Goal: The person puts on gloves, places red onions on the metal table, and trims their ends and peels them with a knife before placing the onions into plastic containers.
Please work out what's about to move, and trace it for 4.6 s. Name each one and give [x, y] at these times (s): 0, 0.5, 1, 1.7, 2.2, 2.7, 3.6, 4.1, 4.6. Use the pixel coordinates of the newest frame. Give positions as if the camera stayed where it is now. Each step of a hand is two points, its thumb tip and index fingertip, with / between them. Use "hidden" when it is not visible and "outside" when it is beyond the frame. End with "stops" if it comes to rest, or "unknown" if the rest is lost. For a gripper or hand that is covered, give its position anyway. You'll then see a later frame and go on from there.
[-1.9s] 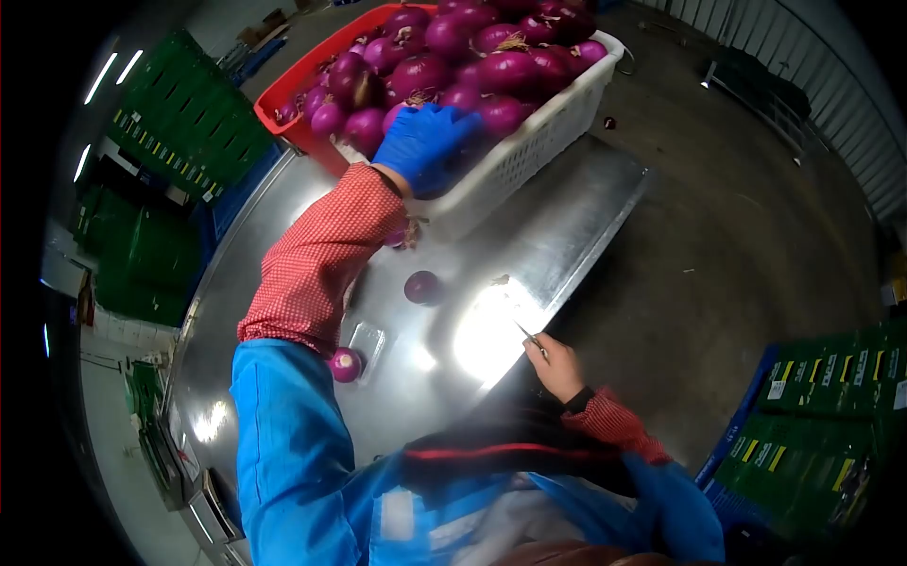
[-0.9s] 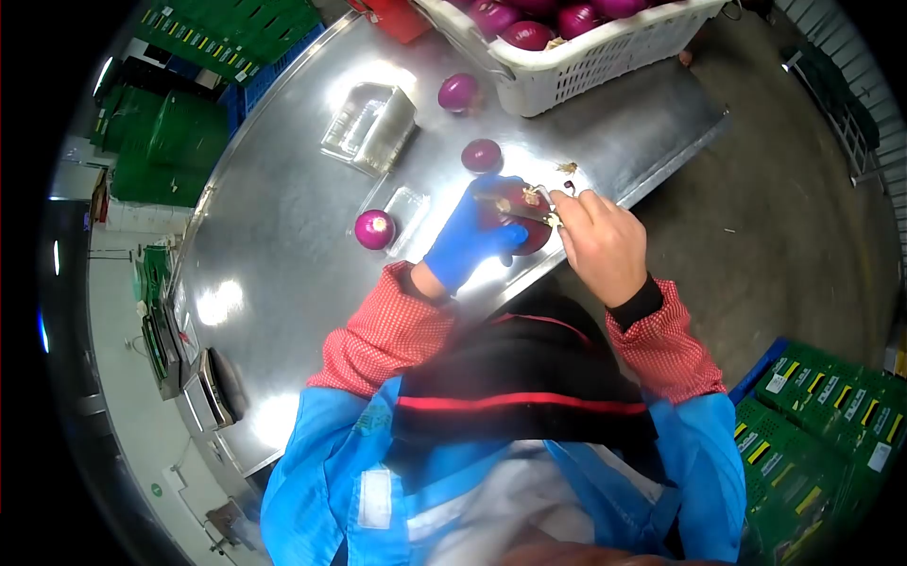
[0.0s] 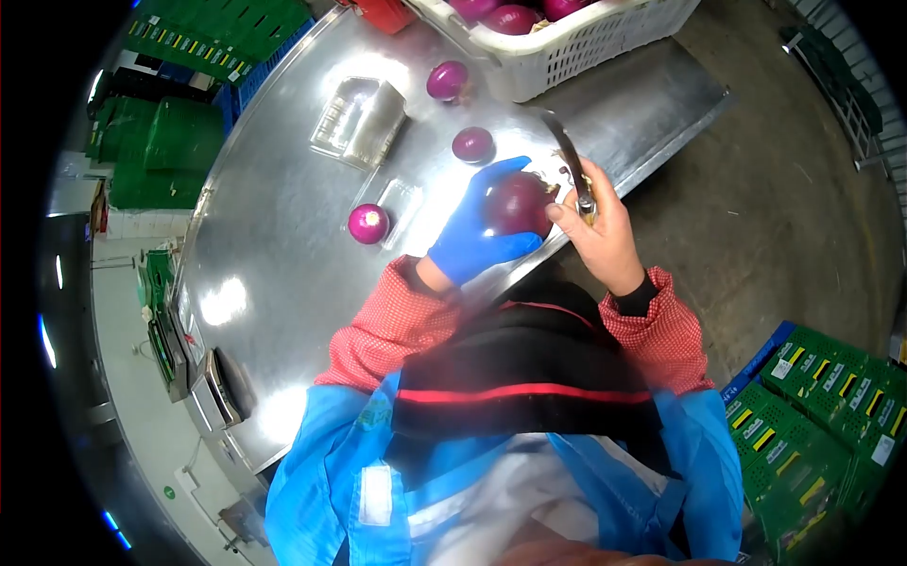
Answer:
curved knife: [572, 163] [594, 176] [567, 213] [584, 186] [590, 185] [558, 221] [545, 220] [593, 199] [585, 187]
large red onion: [519, 207] [521, 202] [502, 191] [510, 206] [518, 209] [510, 200] [514, 214] [510, 202] [513, 201]
left hand: [537, 244]/[519, 161] [528, 211]/[540, 175] [489, 180]/[508, 172] [509, 199]/[517, 184] [521, 210]/[525, 186] [496, 189]/[520, 184] [531, 216]/[537, 200] [506, 191]/[531, 183] [502, 170]/[534, 185]
right hand: [555, 204]/[560, 172] [566, 185]/[566, 193] [593, 223]/[596, 206] [583, 210]/[581, 190] [574, 180]/[595, 191] [591, 233]/[597, 224] [558, 227]/[558, 213] [594, 211]/[597, 201] [608, 211]/[610, 193]

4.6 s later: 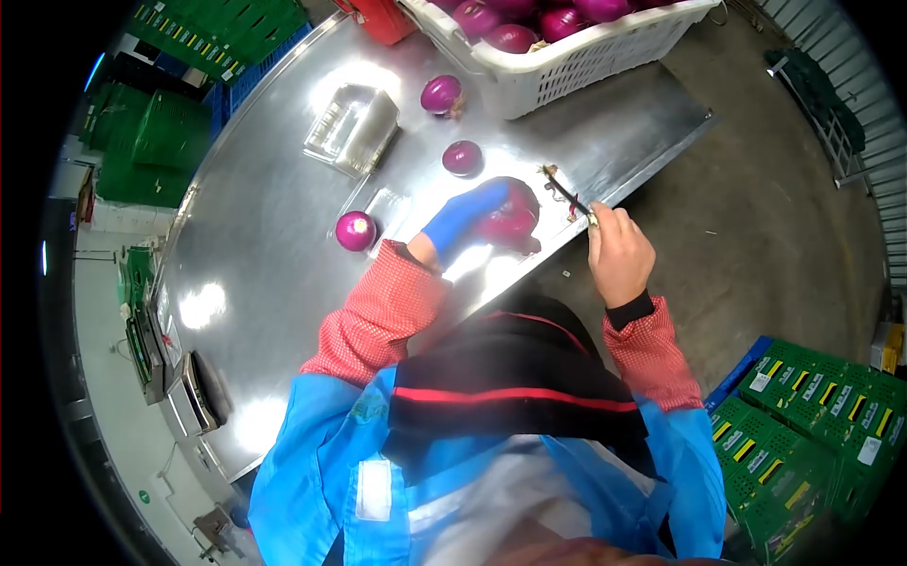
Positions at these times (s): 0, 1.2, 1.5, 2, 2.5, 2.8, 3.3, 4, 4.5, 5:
curved knife: [572, 201] [589, 195] [532, 230] [574, 224] [563, 225] [586, 213] [524, 223] [544, 220] [545, 230] [556, 213]
large red onion: [505, 211] [509, 219] [514, 228] [508, 215] [507, 219] [504, 216] [505, 220] [496, 203] [501, 206] [505, 205]
left hand: [497, 180]/[525, 197] [505, 186]/[524, 197] [528, 217]/[533, 210] [511, 204]/[527, 197] [505, 209]/[521, 205] [505, 201]/[516, 194] [521, 219]/[527, 204] [481, 173]/[511, 190] [486, 176]/[515, 194] [499, 179]/[522, 192]
right hand: [593, 224]/[596, 207] [580, 221]/[577, 218] [548, 227]/[555, 222] [586, 238]/[593, 225] [590, 235]/[590, 219] [584, 206]/[565, 218] [544, 215]/[545, 207] [576, 230]/[580, 220] [572, 246]/[577, 236] [558, 228]/[552, 229]

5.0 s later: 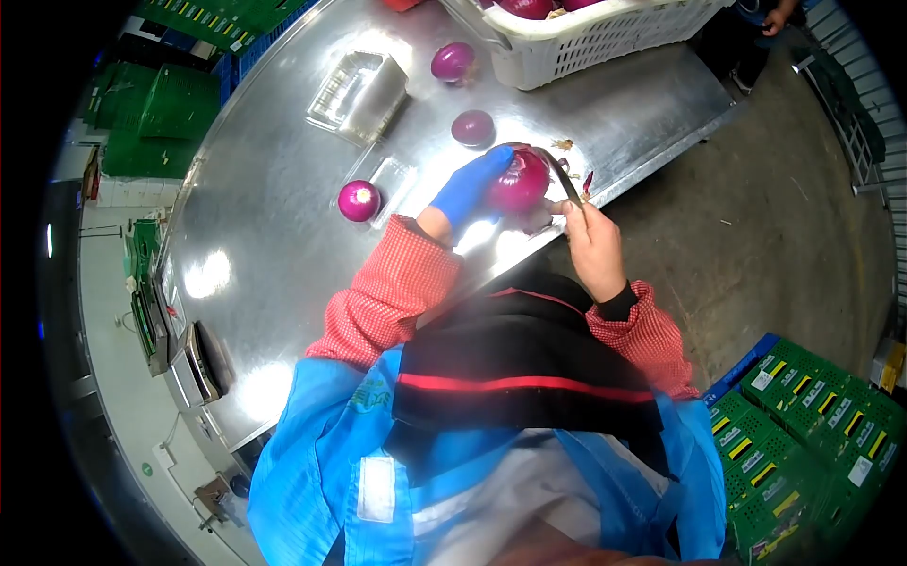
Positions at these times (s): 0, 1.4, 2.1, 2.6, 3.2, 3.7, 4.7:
curved knife: [570, 191] [573, 188] [553, 198] [541, 202] [539, 182] [546, 204] [544, 194]
large red onion: [514, 180] [528, 209] [518, 213] [504, 214] [506, 223] [509, 231] [505, 194]
left hand: [508, 152]/[533, 167] [533, 200]/[538, 189] [526, 209]/[529, 191] [526, 232]/[520, 201] [491, 208]/[517, 198] [499, 214]/[515, 212] [533, 221]/[509, 156]
right hand: [570, 208]/[564, 207] [562, 187]/[575, 185] [547, 206]/[557, 187] [539, 208]/[548, 206] [529, 203]/[522, 204] [533, 203]/[546, 205] [535, 197]/[539, 172]

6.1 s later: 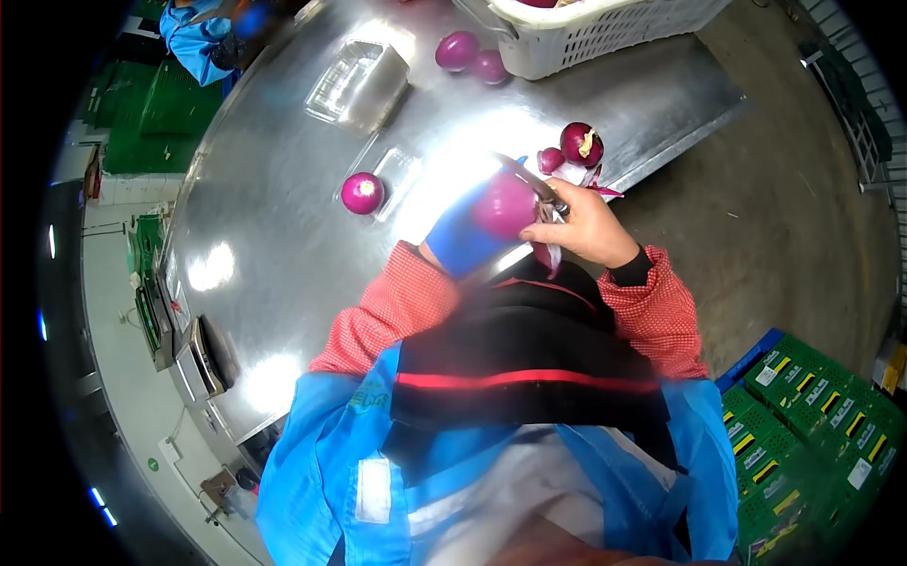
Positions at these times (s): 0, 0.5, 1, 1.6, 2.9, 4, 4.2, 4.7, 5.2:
curved knife: [541, 191] [581, 147] [539, 202] [560, 158] [530, 188] [526, 202] [527, 201] [548, 194] [568, 173]
large red onion: [506, 205] [496, 209] [498, 214] [509, 204] [497, 186] [509, 200] stops
left hand: [490, 190]/[522, 176] [511, 207]/[526, 189] [511, 215]/[525, 193] [521, 214]/[514, 152] [513, 218]/[498, 145] [512, 223]/[521, 164] [510, 224]/[520, 166] [506, 224]/[517, 166] [514, 228]/[520, 157]
right hand: [528, 232]/[527, 195] [570, 167]/[578, 148] [557, 205]/[556, 192] [552, 185]/[543, 180] [557, 201]/[560, 192] [566, 194]/[566, 193] [567, 191]/[567, 190] [577, 181]/[569, 162] [555, 195]/[558, 175]

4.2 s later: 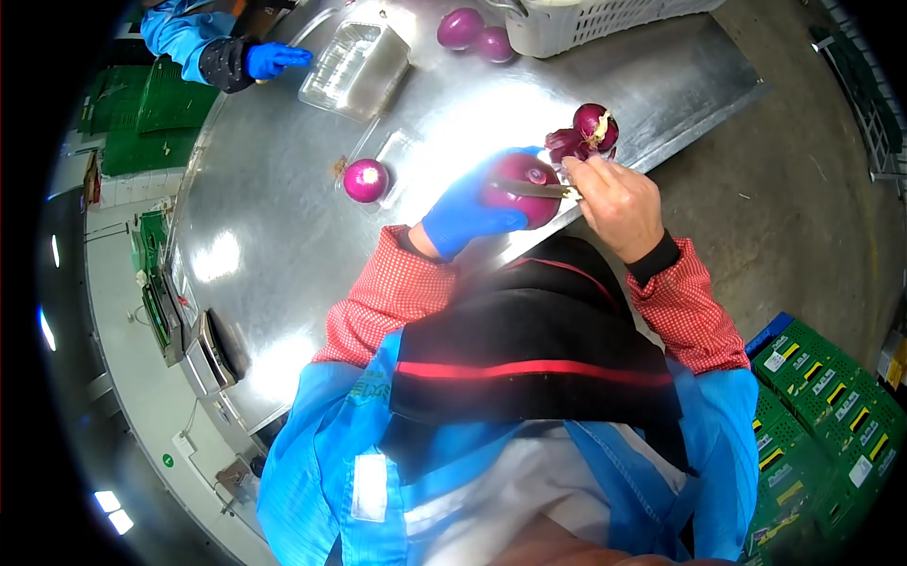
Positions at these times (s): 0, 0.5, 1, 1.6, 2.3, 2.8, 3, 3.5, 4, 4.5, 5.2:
curved knife: [541, 191] [563, 182] [586, 162] [633, 161] [589, 167] [545, 164] [504, 184] [453, 195] [447, 171] [443, 154] [481, 169]
large red onion: [522, 191] [517, 191] [523, 193] [525, 184] [504, 184] [453, 205] [421, 216] [375, 231] [351, 160] [367, 166] [242, 246]
peeled red onion: [366, 180] [366, 180] [366, 180] [366, 180] [366, 180] [366, 180] [366, 180] [366, 180] [353, 188] [383, 199] [235, 252]
clear plastic tray: [383, 164] [383, 164] [383, 164] [383, 164] [383, 164] [383, 164] [383, 164] [383, 164] [383, 164] [388, 178] [246, 245]
left hand: [524, 219]/[533, 154] [520, 219]/[530, 153] [529, 223]/[534, 144] [541, 217]/[518, 128] [534, 220]/[510, 141] [496, 234]/[468, 149] [465, 237]/[434, 160] [401, 227]/[376, 191] [353, 195]/[336, 178] [364, 202]/[366, 199] [315, 127]/[304, 108]
right hand: [584, 180]/[584, 180] [593, 169]/[586, 149] [572, 186]/[574, 164] [587, 184]/[587, 184] [569, 173]/[569, 171] [526, 164]/[520, 177] [500, 172]/[480, 187] [432, 214]/[436, 204] [385, 171]/[376, 138] [428, 164]/[437, 159] [473, 191]/[478, 184]

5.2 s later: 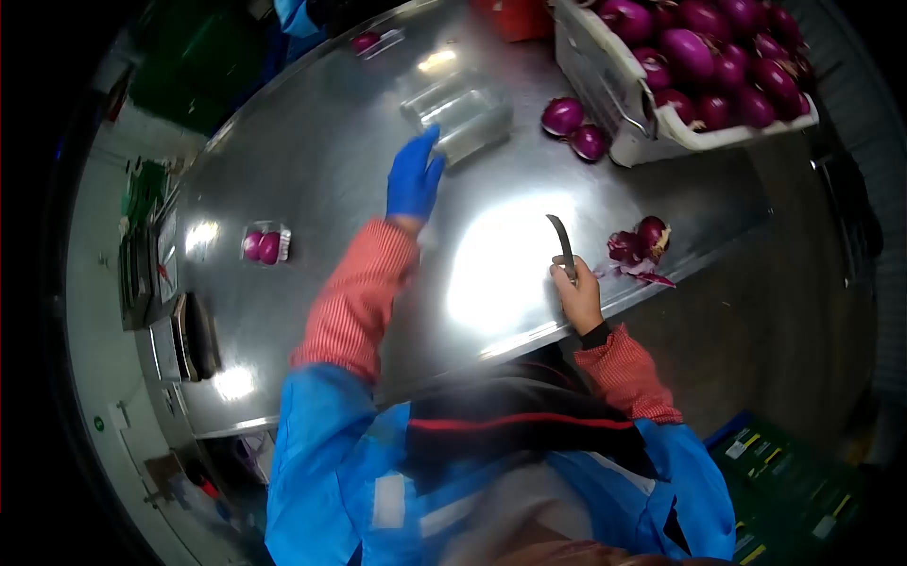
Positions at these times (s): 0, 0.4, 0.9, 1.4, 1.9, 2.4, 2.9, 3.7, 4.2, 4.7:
curved knife: [565, 252] [612, 283] [664, 222] [709, 240] [665, 256] [667, 261] [685, 247] [683, 270] [657, 274] [654, 285]
red onion with dry stalk: [652, 235] [652, 235] [649, 233] [645, 245] [643, 257] [637, 260] [639, 259] [634, 255] [625, 265] [629, 292]
clear plastic tray: [456, 113] [464, 104] [549, 227] [566, 237] stops
left hand: [433, 157]/[429, 132] [465, 124]/[447, 121] [563, 255]/[566, 218] [661, 268]/[661, 224] [671, 260]/[667, 245] [669, 283]/[658, 239] [673, 298]/[664, 229] [660, 279]/[645, 219] [652, 292]/[646, 239] [658, 310]/[653, 268]
right hand: [556, 270]/[556, 264] [603, 295]/[602, 291] [662, 234]/[673, 233] [690, 244]/[683, 245] [681, 273]/[690, 260] [683, 286]/[688, 268] [674, 276]/[674, 256] [672, 269]/[661, 245] [680, 284]/[685, 269] [678, 283]/[678, 269]

